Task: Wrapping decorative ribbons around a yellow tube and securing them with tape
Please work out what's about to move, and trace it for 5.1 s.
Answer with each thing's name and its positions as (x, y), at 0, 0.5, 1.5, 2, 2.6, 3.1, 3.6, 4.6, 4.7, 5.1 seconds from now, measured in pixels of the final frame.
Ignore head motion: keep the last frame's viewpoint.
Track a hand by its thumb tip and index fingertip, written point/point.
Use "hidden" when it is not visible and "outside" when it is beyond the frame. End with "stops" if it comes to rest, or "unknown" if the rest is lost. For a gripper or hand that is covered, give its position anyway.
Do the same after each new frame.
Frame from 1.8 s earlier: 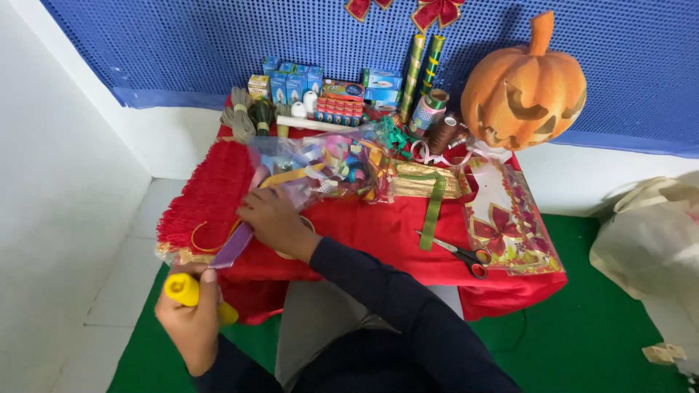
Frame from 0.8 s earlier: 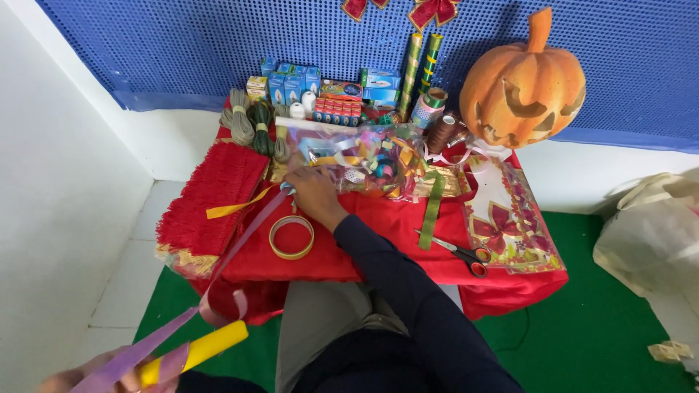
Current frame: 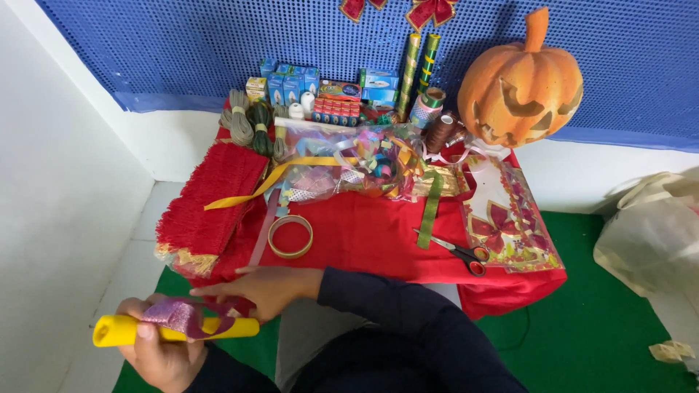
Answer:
yellow tube: (175, 330) (206, 307) (277, 230) (319, 232) (329, 228) (304, 167) (291, 168) (295, 145) (327, 156) (364, 171)
long pink ribbon: (202, 317) (245, 256) (473, 206) (522, 118) (559, 84) (443, 155) (433, 207) (409, 175) (397, 162) (390, 184)
clear plastic bag of ribbons: (349, 163) (349, 163) (349, 163) (349, 163) (349, 163) (353, 166) (351, 164) (314, 155) (311, 150) (308, 149)
left hand: (145, 322)/(156, 313) (200, 285)/(202, 286) (302, 225)/(298, 211) (341, 230)/(336, 206) (349, 226)/(341, 211) (316, 166)/(302, 161) (306, 175)/(292, 173) (317, 144)/(299, 129) (351, 158)/(337, 145) (397, 168)/(383, 158)
right hand: (238, 327)/(193, 292) (255, 226)/(250, 240) (535, 143)/(530, 150) (652, 88)/(614, 91) (645, 11)/outside (427, 120)/(427, 119) (416, 184)/(425, 184) (410, 122)/(400, 130) (408, 122)/(394, 132) (392, 148)/(385, 149)

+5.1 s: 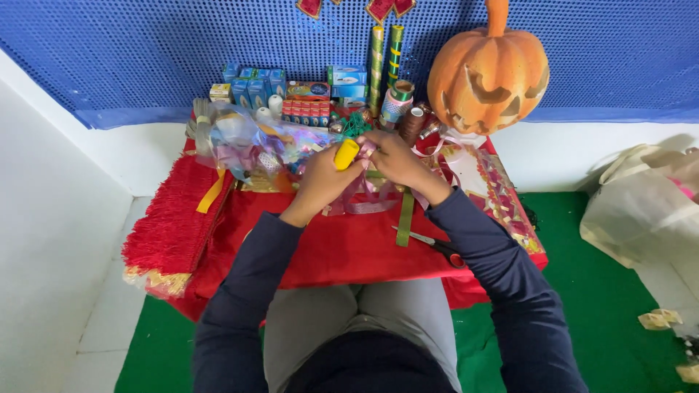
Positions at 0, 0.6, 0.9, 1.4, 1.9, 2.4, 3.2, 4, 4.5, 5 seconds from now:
yellow tube: (335, 169) (316, 179) (319, 180) (317, 179) (321, 178) (290, 186) (160, 186) (237, 183) (289, 216) (355, 335)
long pink ribbon: (363, 180) (347, 173) (349, 175) (348, 179) (349, 189) (327, 186) (239, 204) (275, 211) (322, 212) (327, 269)
pink ribbon piece: hidden hidden hidden hidden hidden (409, 189) (453, 169) (440, 150) (434, 161) (430, 151)
left hand: (368, 164)/(354, 155) (351, 160)/(336, 150) (351, 161)/(343, 154) (346, 164)/(338, 161) (350, 165)/(343, 163) (314, 152)/(307, 154) (167, 138)/(162, 143) (269, 157)/(254, 156) (323, 209)/(318, 200) (387, 350)/(400, 337)
right hand: (361, 144)/(355, 146) (356, 150)/(356, 140) (359, 157)/(361, 151) (360, 171)/(362, 164) (357, 177)/(358, 170) (392, 163)/(387, 156) (481, 85)/(486, 92) (453, 136)/(454, 124) (426, 196)/(424, 187) (351, 268)/(323, 291)

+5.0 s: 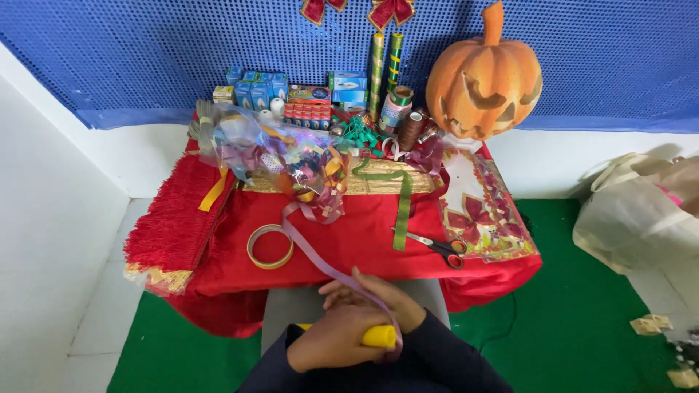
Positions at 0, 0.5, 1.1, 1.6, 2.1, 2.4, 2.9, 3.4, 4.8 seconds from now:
yellow tube: (355, 335) (258, 305) (281, 291) (313, 315) (300, 302) (283, 297) (249, 288) (294, 286) (346, 287)
long pink ribbon: (328, 270) (342, 237) (336, 269) (347, 289) (347, 286) (347, 285) (363, 286) (374, 301) (385, 323)
left hand: (387, 350)/(399, 337) (293, 268)/(283, 254) (318, 257)/(302, 268) (330, 267)/(341, 274) (305, 252)/(306, 257) (280, 247)/(280, 251) (242, 245)/(243, 250) (313, 257)/(311, 255) (375, 287)/(376, 280)
right hand: (352, 270)/(323, 292) (366, 253)/(353, 263) (374, 292)/(361, 304) (381, 345)/(371, 350) (409, 338)/(408, 350) (439, 342)/(436, 355) (493, 342)/(480, 353) (457, 329)/(445, 318) (378, 290)/(376, 293)

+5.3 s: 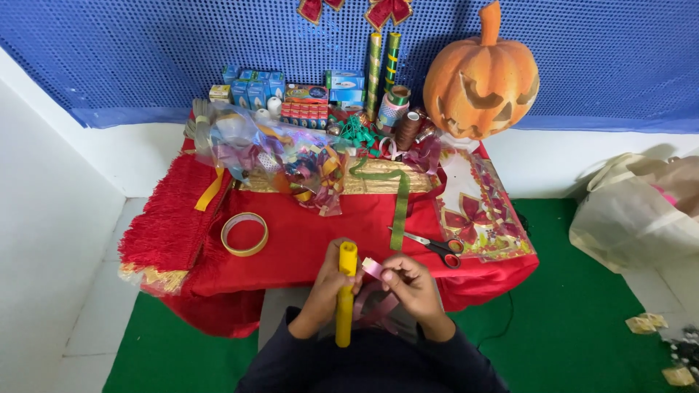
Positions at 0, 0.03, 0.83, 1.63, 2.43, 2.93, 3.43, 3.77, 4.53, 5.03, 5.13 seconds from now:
yellow tube: (345, 295) (347, 295) (364, 239) (358, 228) stops
long pink ribbon: (380, 306) (380, 306) (389, 264) (379, 249) stops
left hand: (353, 280)/(356, 252) (353, 278)/(356, 251) (376, 218)/(387, 209) (370, 215)/(380, 202) (368, 209)/(383, 208) (369, 209)/(382, 210) (359, 211)/(379, 210) (366, 210)/(379, 212) (368, 203)/(385, 206) (368, 203)/(385, 210) (367, 203)/(384, 212)
right hand: (384, 273)/(381, 273) (384, 273)/(381, 273) (411, 230)/(410, 225) (380, 213)/(380, 197) (384, 214)/(382, 198) stops

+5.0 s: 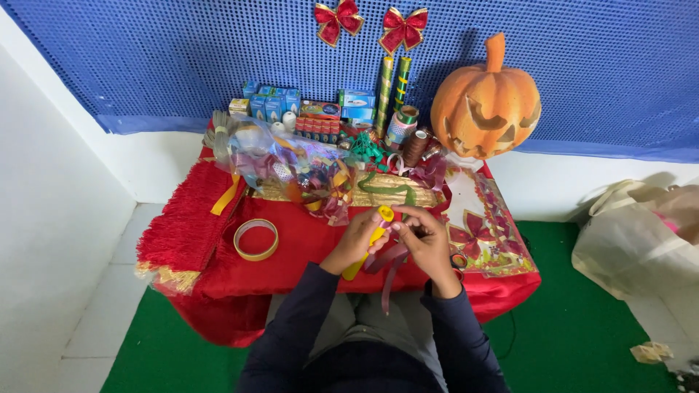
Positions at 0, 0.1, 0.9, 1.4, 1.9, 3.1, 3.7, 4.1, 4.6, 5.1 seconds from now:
yellow tube: (369, 240) (369, 240) (363, 244) (364, 244) (364, 244) (365, 238) (361, 239) (355, 239) (354, 240) (348, 239)
left hand: (377, 213)/(393, 220) (376, 212)/(392, 222) (369, 212)/(381, 231) (370, 211)/(383, 235) (370, 209)/(383, 234) (379, 233)/(366, 221) (373, 235)/(361, 221) (363, 236)/(351, 215) (345, 232)/(353, 206) (356, 240)/(345, 223)
right hand: (394, 224)/(395, 207) (394, 224)/(395, 207) (382, 224)/(378, 214) (385, 225)/(381, 216) (385, 221)/(380, 212) (381, 224)/(375, 216) (379, 225)/(372, 214) (373, 229)/(370, 206) (364, 232)/(361, 210) (363, 231)/(360, 208)

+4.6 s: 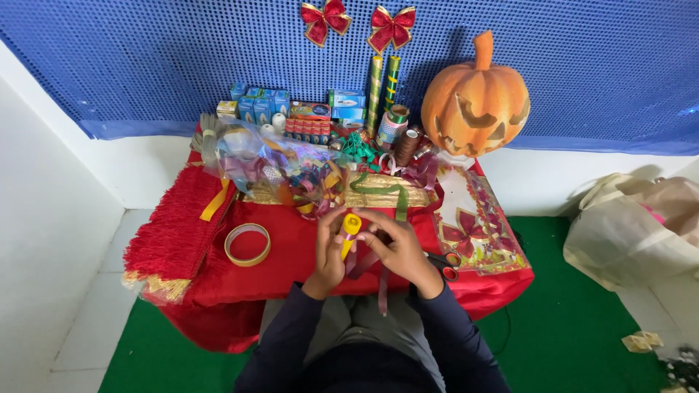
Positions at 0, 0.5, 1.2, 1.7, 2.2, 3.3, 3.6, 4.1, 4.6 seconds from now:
yellow tube: (347, 242) (341, 241) (339, 242) (338, 236) (338, 235) (348, 256) (342, 257) (347, 256) (350, 249)
long pink ribbon: (374, 260) (372, 260) (365, 257) (365, 253) (362, 286) (368, 271) (372, 277) stops
left hand: (338, 235)/(345, 208) (349, 242)/(338, 225) (331, 232)/(350, 227) (327, 223)/(351, 232) (327, 219)/(351, 235) (338, 211)/(365, 242) (333, 210)/(356, 246) (355, 220)/(362, 237) (360, 226)/(361, 228)
right hand: (357, 235)/(354, 212) (356, 234)/(353, 211) (350, 234)/(349, 207) (350, 227)/(351, 221) (350, 223)/(355, 220) (357, 224)/(357, 220) (352, 226)/(349, 222) (357, 223)/(354, 223) (360, 218)/(357, 218)

